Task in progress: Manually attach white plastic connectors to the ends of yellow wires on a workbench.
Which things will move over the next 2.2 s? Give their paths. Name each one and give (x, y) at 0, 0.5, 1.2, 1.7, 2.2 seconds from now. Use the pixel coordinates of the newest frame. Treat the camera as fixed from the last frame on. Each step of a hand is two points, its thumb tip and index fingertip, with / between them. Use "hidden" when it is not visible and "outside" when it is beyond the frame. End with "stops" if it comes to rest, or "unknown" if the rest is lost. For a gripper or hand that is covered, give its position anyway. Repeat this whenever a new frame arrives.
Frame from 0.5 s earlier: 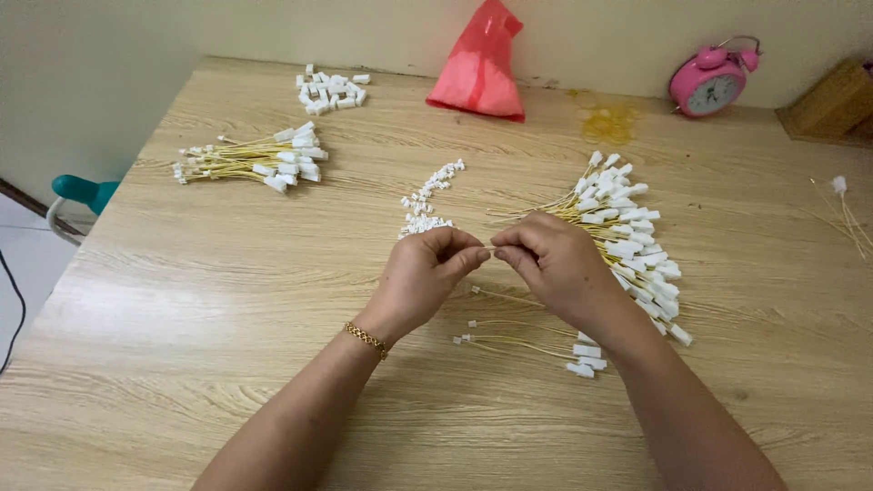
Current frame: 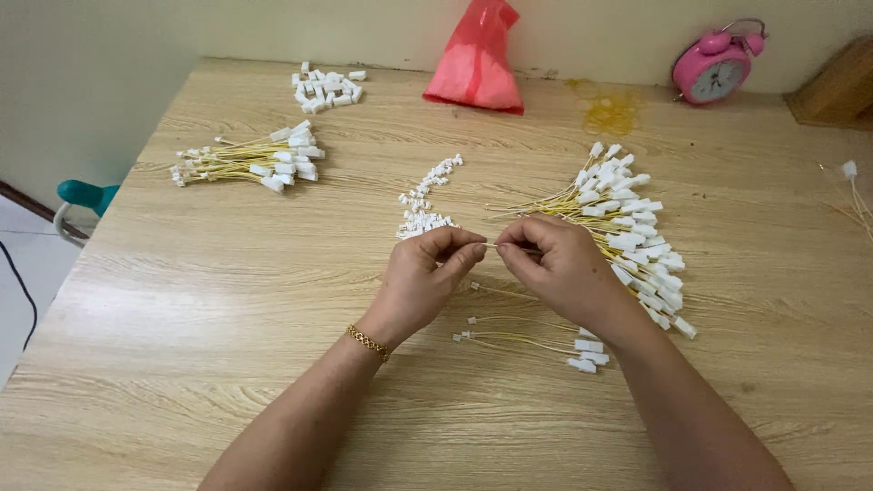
left hand: (479, 252)/(483, 246) (475, 243)/(484, 239) (475, 245)/(482, 245) (477, 247)/(482, 247) (461, 242)/(469, 240)

